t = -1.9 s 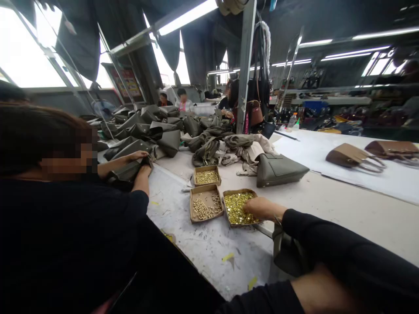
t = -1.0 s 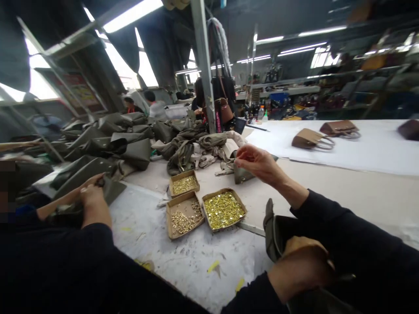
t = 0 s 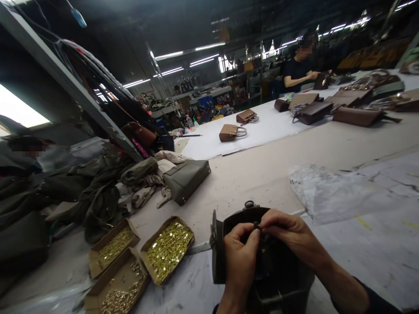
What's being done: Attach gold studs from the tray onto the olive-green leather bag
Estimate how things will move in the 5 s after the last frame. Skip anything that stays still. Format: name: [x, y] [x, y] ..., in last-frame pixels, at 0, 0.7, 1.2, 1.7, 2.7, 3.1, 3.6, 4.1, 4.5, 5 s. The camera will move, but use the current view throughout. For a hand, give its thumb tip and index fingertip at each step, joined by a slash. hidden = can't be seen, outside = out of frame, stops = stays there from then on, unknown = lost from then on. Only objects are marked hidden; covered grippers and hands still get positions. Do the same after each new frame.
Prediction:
olive-green leather bag: [267, 266] [272, 270] [275, 272] [277, 274] [274, 273] [274, 269] [275, 269] [277, 285] [269, 289] [269, 287]
left hand: [257, 230]/[260, 230] [259, 232]/[263, 235] [258, 235]/[265, 233] [258, 239]/[267, 235] [251, 224]/[252, 213] [250, 212]/[250, 206] [262, 219]/[264, 200] [251, 218]/[253, 216] [239, 218]/[241, 212] [245, 217]/[249, 218]
right hand: [264, 228]/[264, 230] [265, 229]/[265, 231] [265, 231]/[266, 231] [264, 229]/[265, 230] [265, 223]/[265, 227] [269, 222]/[270, 226] [271, 220]/[271, 222] [257, 231]/[258, 234] [251, 230]/[247, 236] [253, 225]/[250, 229]

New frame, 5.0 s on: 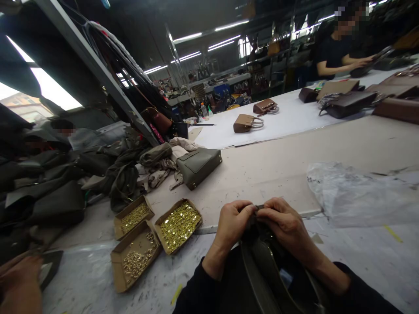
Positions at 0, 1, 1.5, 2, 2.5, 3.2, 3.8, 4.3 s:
olive-green leather bag: [272, 275] [271, 275] [271, 272] [272, 271] [275, 269] [284, 273] [282, 268] [282, 267]
left hand: [254, 207]/[257, 209] [255, 209]/[258, 210] [255, 208]/[259, 209] [255, 208]/[260, 208] [255, 213]/[257, 206] [251, 214]/[248, 205] [250, 214]/[243, 203] [252, 212]/[244, 203]
right hand: [262, 216]/[257, 219] [261, 215]/[258, 219] [260, 213]/[258, 217] [260, 213]/[264, 211] [263, 214]/[263, 213] [257, 209]/[255, 206] [252, 209]/[253, 203] [253, 205]/[254, 203]

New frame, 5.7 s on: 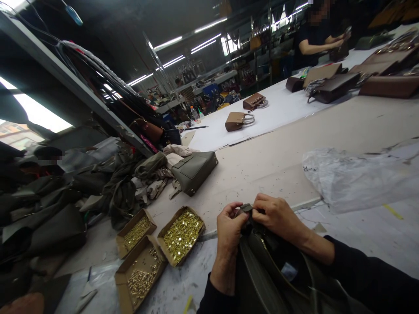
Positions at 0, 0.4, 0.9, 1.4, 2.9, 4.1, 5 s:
olive-green leather bag: [285, 272] [285, 270] [285, 271] [284, 269] [286, 272] [273, 269] [273, 268]
left hand: [249, 214]/[242, 205] [248, 215]/[240, 205] [249, 216]/[242, 206] [248, 216]/[242, 207] [250, 215]/[244, 206] [244, 214]/[241, 204] [242, 224]/[245, 211]
right hand: [254, 209]/[256, 217] [255, 208]/[257, 213] [256, 214]/[257, 217] [255, 216]/[256, 218] [257, 211]/[257, 214] [259, 234]/[242, 229] [257, 215]/[247, 205]

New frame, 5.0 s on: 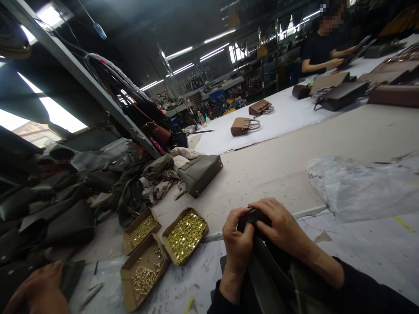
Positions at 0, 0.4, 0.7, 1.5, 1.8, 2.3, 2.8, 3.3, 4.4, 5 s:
olive-green leather bag: [275, 270] [274, 271] [272, 267] [270, 267] [269, 268] [271, 262] [271, 260] [271, 256] [274, 255] [279, 258]
left hand: [246, 226]/[249, 213] [248, 230]/[245, 217] [249, 230]/[247, 216] [246, 231]/[251, 222] [248, 232]/[251, 223] [256, 244]/[258, 235] [261, 245]/[260, 236] [261, 244]/[261, 236] [261, 244]/[259, 234] [258, 241]/[259, 234]
right hand: [261, 218]/[251, 207] [262, 225]/[256, 220] [260, 223]/[253, 214] [259, 224]/[254, 219] [262, 226]/[253, 218] [273, 240]/[262, 234] [275, 241]/[264, 236] [271, 237]/[263, 232] [271, 239]/[263, 234] [271, 236]/[264, 231]

